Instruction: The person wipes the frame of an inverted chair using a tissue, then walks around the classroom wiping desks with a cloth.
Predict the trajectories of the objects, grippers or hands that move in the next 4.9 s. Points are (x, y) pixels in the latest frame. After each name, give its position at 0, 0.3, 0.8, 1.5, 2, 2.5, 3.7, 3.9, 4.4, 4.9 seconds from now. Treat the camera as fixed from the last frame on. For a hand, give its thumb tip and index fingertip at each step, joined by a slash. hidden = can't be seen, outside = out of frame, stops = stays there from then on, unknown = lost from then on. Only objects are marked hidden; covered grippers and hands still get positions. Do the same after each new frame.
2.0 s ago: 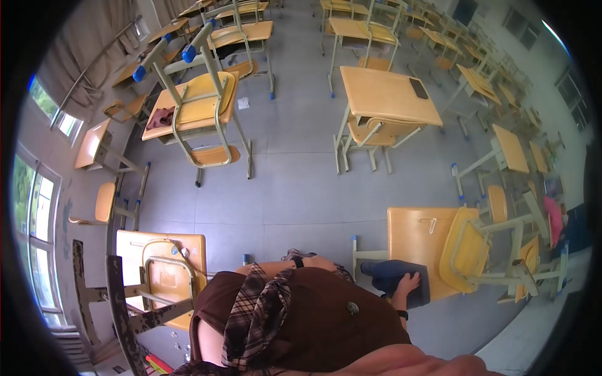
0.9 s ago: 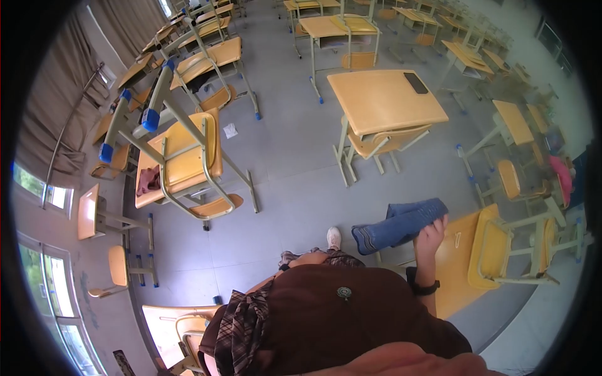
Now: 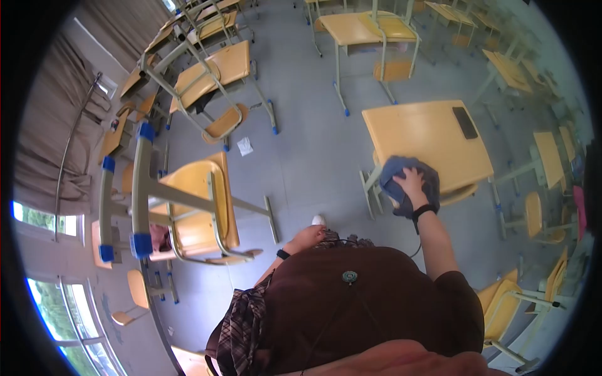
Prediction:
blue denim cloth: (407, 183) (410, 179) (415, 182) (414, 180) (415, 159) (423, 141) (413, 180) (416, 174) (422, 165) (422, 164)
left hand: (323, 233)/(325, 228) (312, 190)/(314, 186) (353, 134)/(356, 127) (378, 110)/(373, 114) stops
right hand: (393, 179)/(401, 168) (389, 180)/(401, 162) (388, 178)/(401, 163) (388, 178)/(401, 165) (398, 143)/(414, 140) (410, 119)/(425, 119) (398, 174)/(412, 167) (407, 164)/(422, 158) (429, 150)/(445, 152) (432, 148)/(449, 151)

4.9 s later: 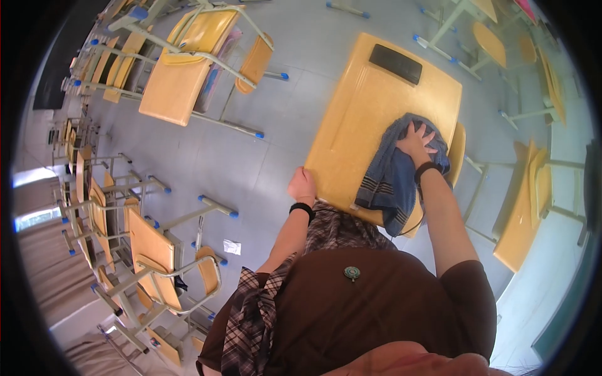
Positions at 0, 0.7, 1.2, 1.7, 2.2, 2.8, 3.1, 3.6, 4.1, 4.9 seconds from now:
blue denim cloth: (400, 171) (399, 173) (367, 187) (336, 181) (347, 177) (363, 179) (363, 174) (260, 115) (164, 90) (172, 86)
left hand: (304, 169)/(303, 168) (301, 197)/(301, 192) (274, 232)/(278, 229) (249, 230)/(252, 224) (240, 227)/(241, 221) (198, 168)/(201, 163) (205, 159)/(208, 156) (180, 136)/(182, 128) (151, 120)/(149, 113) (154, 102)/(153, 93)
right hand: (395, 144)/(410, 122) (390, 149)/(408, 124) (338, 206)/(342, 171) (310, 185)/(332, 162) (320, 181)/(334, 162) (320, 184)/(324, 174) (316, 174)/(319, 166) (243, 107)/(242, 92) (159, 107)/(162, 94) (167, 98)/(169, 89)

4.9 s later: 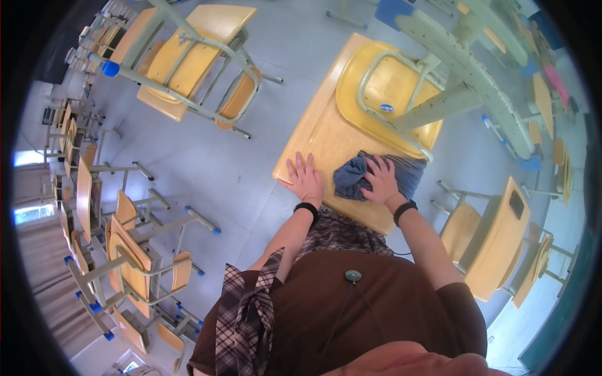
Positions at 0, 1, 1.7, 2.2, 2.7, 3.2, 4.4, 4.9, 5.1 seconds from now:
blue denim cloth: (376, 176) (375, 213) (375, 211) (420, 237) (464, 245) (493, 198) (521, 120) (515, 66) (510, 48)
left hand: (311, 172)/(309, 156) (312, 172)/(309, 155) (313, 173)/(310, 157) (358, 234)/(355, 214) (431, 252)/(433, 238) (461, 194)/(454, 185) (498, 110)/(491, 108) (483, 50)/(477, 48) (479, 44)/(472, 43)
right hand: (364, 190)/(366, 175) (377, 226)/(384, 213) (375, 220)/(383, 208) (433, 232)/(431, 227) (471, 249)/(471, 243) (502, 200)/(496, 195) (528, 123)/(523, 120) (522, 67)/(520, 69) (516, 50)/(516, 52)

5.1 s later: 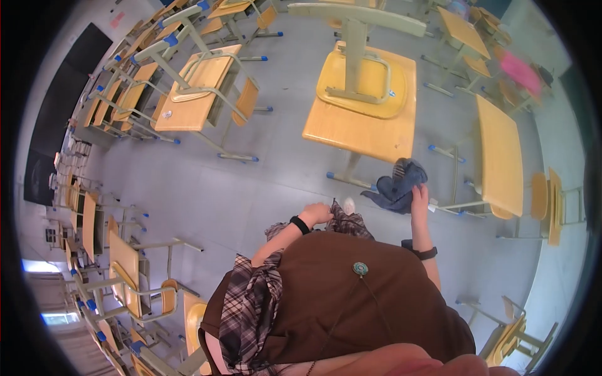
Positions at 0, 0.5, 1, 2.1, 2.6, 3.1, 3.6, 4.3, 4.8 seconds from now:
blue denim cloth: (399, 185) (346, 108) (331, 110) (394, 139) (391, 135) (348, 122) (350, 125) (389, 146) (388, 137)
left hand: (332, 216)/(327, 211) (320, 157)/(315, 152) (322, 140)/(312, 127) (325, 136)/(312, 123) (329, 135)/(313, 119) (328, 133)/(312, 117) (329, 135)/(313, 117) stops
right hand: (413, 186)/(417, 182) (341, 101)/(347, 89) (326, 124)/(317, 109) (398, 143)/(401, 133) (390, 144)/(391, 135) (351, 135)/(347, 128) (355, 136)/(353, 129) (394, 144)/(396, 136) (386, 144)/(390, 134)

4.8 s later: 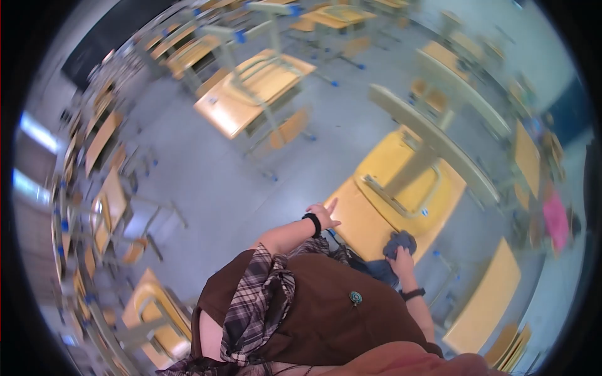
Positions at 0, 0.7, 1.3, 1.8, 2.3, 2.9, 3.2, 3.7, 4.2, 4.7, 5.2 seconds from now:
blue denim cloth: (393, 254) (360, 219) (258, 174) (221, 108) (225, 119) (224, 120) (224, 117) (222, 121) (225, 125) (226, 127) (194, 140)
left hand: (339, 225)/(334, 198) (274, 257)/(271, 255) (232, 240)/(233, 237) (213, 186)/(211, 190) (204, 177)/(204, 182) (197, 174)/(197, 177) (202, 172)/(201, 174) (210, 176)/(209, 177) (219, 190)/(217, 194) (202, 188)/(202, 192) (177, 195)/(178, 198)
right hand: (387, 259)/(397, 253) (356, 235)/(362, 226) (264, 160)/(267, 151) (232, 99)/(228, 92) (225, 129)/(228, 117) (222, 119)/(225, 110) (220, 124)/(223, 110) (223, 126)/(225, 113) (224, 123)/(226, 111) (226, 126)/(229, 115) (199, 134)/(200, 135)

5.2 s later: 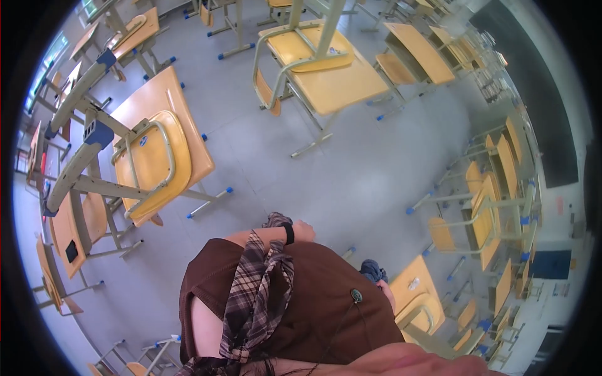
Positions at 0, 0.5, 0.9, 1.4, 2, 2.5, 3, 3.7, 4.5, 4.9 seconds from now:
blue denim cloth: (373, 272) (370, 187) (371, 84) (341, 77) (359, 72) (370, 65) (369, 75) stops
left hand: (309, 243)/(306, 239) (305, 199)/(304, 195) (312, 120)/(304, 119) (308, 94)/(308, 104) stops
right hand: (375, 286)/(374, 283) (377, 185)/(377, 179) (374, 94)/(379, 84) (331, 90)/(330, 76) (355, 81)/(354, 71) (363, 68)/(366, 60) (364, 84)/(365, 76) stops

